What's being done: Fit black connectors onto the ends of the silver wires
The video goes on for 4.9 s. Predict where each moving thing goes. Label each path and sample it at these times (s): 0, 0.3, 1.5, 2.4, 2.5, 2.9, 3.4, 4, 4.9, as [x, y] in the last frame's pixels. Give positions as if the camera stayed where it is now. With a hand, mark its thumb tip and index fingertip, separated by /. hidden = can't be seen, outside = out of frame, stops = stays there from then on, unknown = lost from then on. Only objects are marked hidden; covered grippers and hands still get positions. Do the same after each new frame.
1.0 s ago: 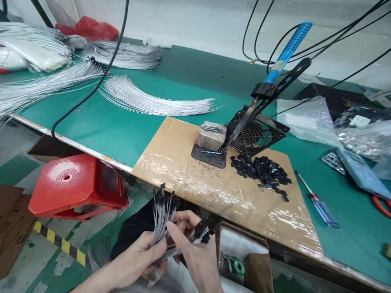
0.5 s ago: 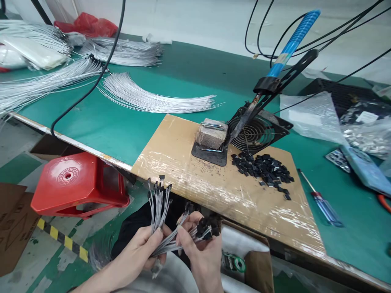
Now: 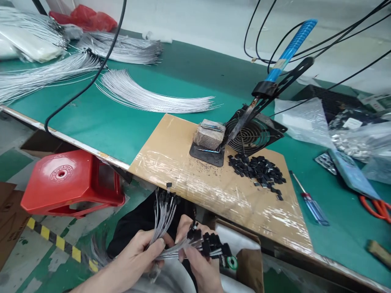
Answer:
bundle of silver wires with black connectors: [169, 246] [162, 240] [164, 243] [167, 245] [167, 245] [165, 247] [166, 247] stops
left hand: [163, 240]/[168, 259] [159, 233]/[160, 254] [165, 239]/[162, 259] [162, 238]/[160, 261] [161, 239]/[158, 264] [157, 234]/[163, 256] [160, 235]/[163, 257] [160, 233]/[168, 249] [167, 236]/[161, 256]

